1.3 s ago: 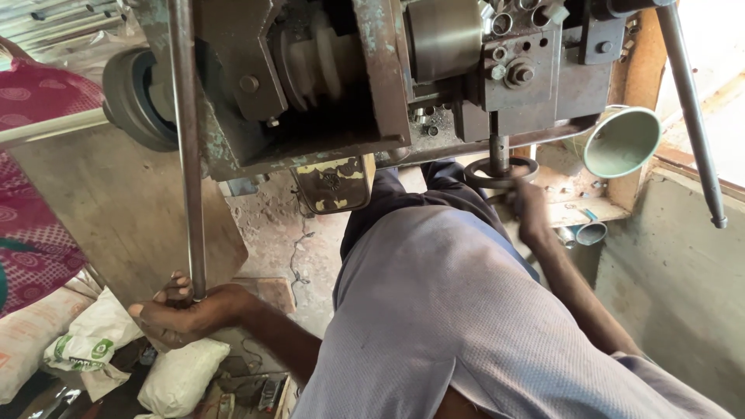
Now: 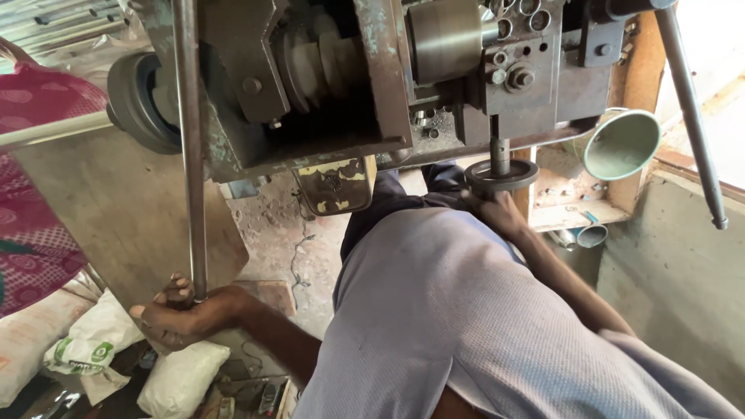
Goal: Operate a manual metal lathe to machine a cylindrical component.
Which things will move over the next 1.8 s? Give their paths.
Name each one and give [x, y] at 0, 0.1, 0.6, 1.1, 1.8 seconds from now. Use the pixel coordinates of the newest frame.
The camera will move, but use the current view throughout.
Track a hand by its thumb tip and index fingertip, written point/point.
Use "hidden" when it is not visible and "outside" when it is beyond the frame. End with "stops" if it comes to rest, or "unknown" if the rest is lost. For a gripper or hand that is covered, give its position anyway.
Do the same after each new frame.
left hand: [131, 314]/[168, 296] [130, 316]/[165, 297] [132, 319]/[172, 303] [147, 315]/[174, 294] [133, 316]/[162, 302]
right hand: [475, 188]/[474, 185] [496, 190]/[488, 196] [562, 154]/[518, 159] [473, 173]/[476, 182] [456, 189]/[461, 195]

